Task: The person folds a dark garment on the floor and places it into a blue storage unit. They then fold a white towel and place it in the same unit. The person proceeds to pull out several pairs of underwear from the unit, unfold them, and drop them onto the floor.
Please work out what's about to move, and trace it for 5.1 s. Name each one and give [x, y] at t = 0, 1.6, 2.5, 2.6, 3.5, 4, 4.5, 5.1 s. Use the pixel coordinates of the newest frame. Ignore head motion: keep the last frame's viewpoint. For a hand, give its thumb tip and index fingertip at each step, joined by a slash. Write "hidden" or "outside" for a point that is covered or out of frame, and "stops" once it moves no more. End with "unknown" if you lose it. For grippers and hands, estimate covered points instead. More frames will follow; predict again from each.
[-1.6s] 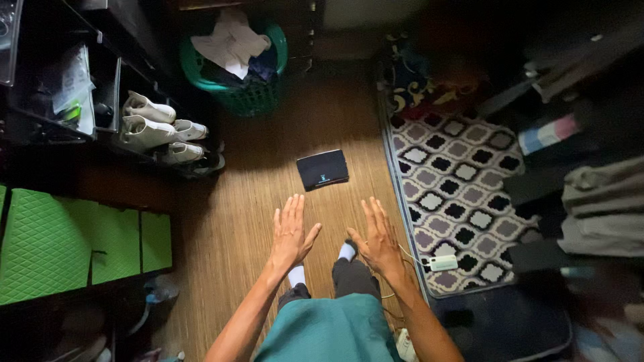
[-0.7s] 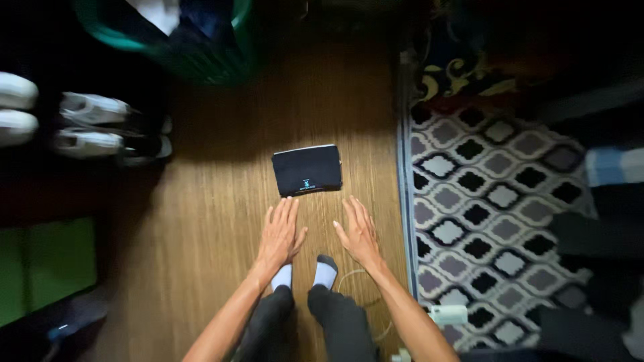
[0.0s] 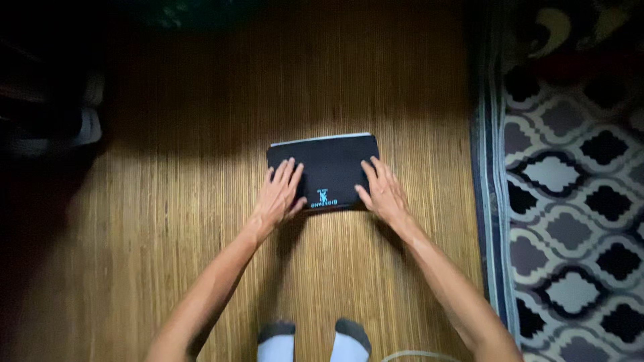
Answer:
folded black T-shirt with blue logo: [323, 173] [296, 186] [327, 175] [334, 179] [323, 238] [308, 323] outside outside
left hand: [307, 198]/[298, 163] [296, 203]/[305, 197] [306, 208]/[297, 184] [234, 187]/[272, 179] outside unknown
right hand: [357, 187]/[367, 161] [332, 244]/[324, 219] [385, 192]/[383, 184] [389, 196]/[388, 181] outside unknown

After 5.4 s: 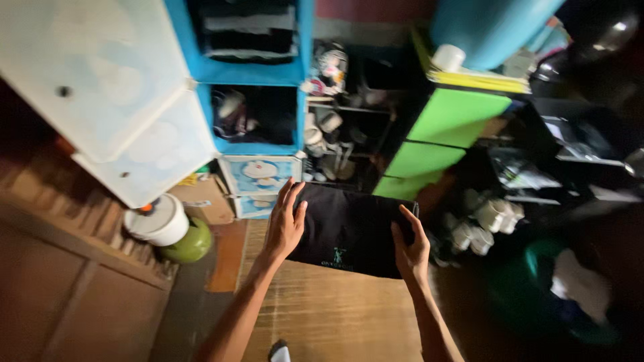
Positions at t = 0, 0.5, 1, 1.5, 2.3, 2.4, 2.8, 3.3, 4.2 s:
folded black T-shirt with blue logo: [349, 230] [259, 212] [256, 162] [261, 115] [239, 6] outside outside outside hidden
left hand: [305, 202]/[301, 182] [216, 193]/[188, 178] [213, 154]/[209, 157] [214, 99]/[209, 91] outside outside outside outside outside
right hand: [394, 225]/[403, 207] [302, 198]/[308, 180] [292, 147]/[293, 131] [301, 107]/[305, 93] [283, 9]/[289, 1] [284, 2]/outside outside outside outside

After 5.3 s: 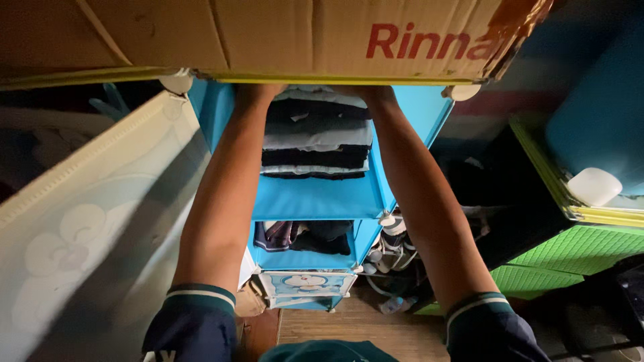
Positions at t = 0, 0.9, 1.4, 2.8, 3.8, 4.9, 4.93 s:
left hand: [284, 61]/[281, 34] [315, 180]/[300, 139] [328, 254]/[316, 217] outside outside outside outside
right hand: [327, 60]/[331, 47] [327, 180]/[345, 140] [341, 257]/[360, 223] outside outside outside outside

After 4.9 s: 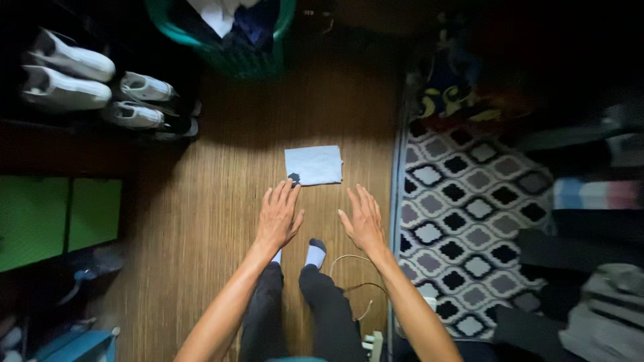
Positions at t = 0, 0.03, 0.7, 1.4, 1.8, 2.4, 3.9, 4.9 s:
folded white cloth with black print: [314, 165] [314, 165] [314, 165] [332, 141] [333, 152] [328, 141] [318, 215] outside
left hand: [302, 212]/[295, 184] [302, 209]/[296, 181] [316, 150]/[311, 133] [318, 137]/[308, 126] [313, 136]/[311, 140] [301, 124]/[301, 125] [260, 292]/[233, 287] outside
right hand: [341, 213]/[351, 189] [341, 209]/[350, 186] [343, 149]/[347, 134] [347, 130]/[359, 117] [350, 132]/[357, 130] [351, 120]/[354, 119] [393, 224]/[389, 192] outside

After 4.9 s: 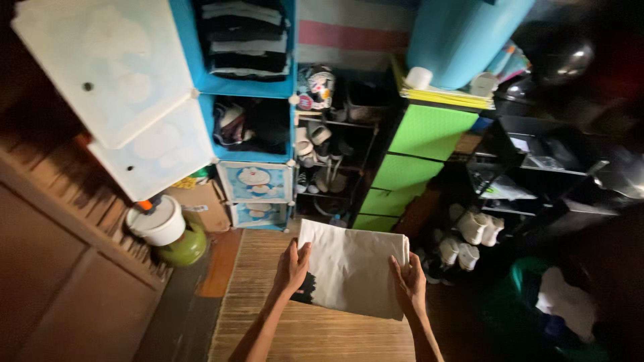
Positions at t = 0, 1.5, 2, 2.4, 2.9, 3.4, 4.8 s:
folded white cloth with black print: [351, 269] [255, 134] [244, 68] [234, 18] [254, 8] hidden hidden
left hand: [310, 245]/[304, 246] [219, 132]/[213, 127] [203, 78]/[199, 59] [195, 33]/[195, 21] outside outside outside
right hand: [392, 259]/[399, 253] [288, 128]/[293, 120] [281, 83]/[285, 71] [272, 31]/[274, 26] [296, 2]/[292, 1] outside outside

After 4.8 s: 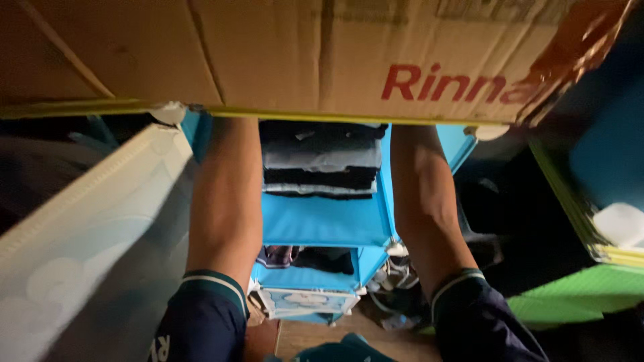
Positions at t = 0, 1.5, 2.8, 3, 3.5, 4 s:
left hand: [245, 45]/[246, 47] [266, 72]/[267, 82] [310, 82]/[305, 71] [311, 87]/[309, 73] [308, 106]/[303, 79] [315, 105]/[299, 75]

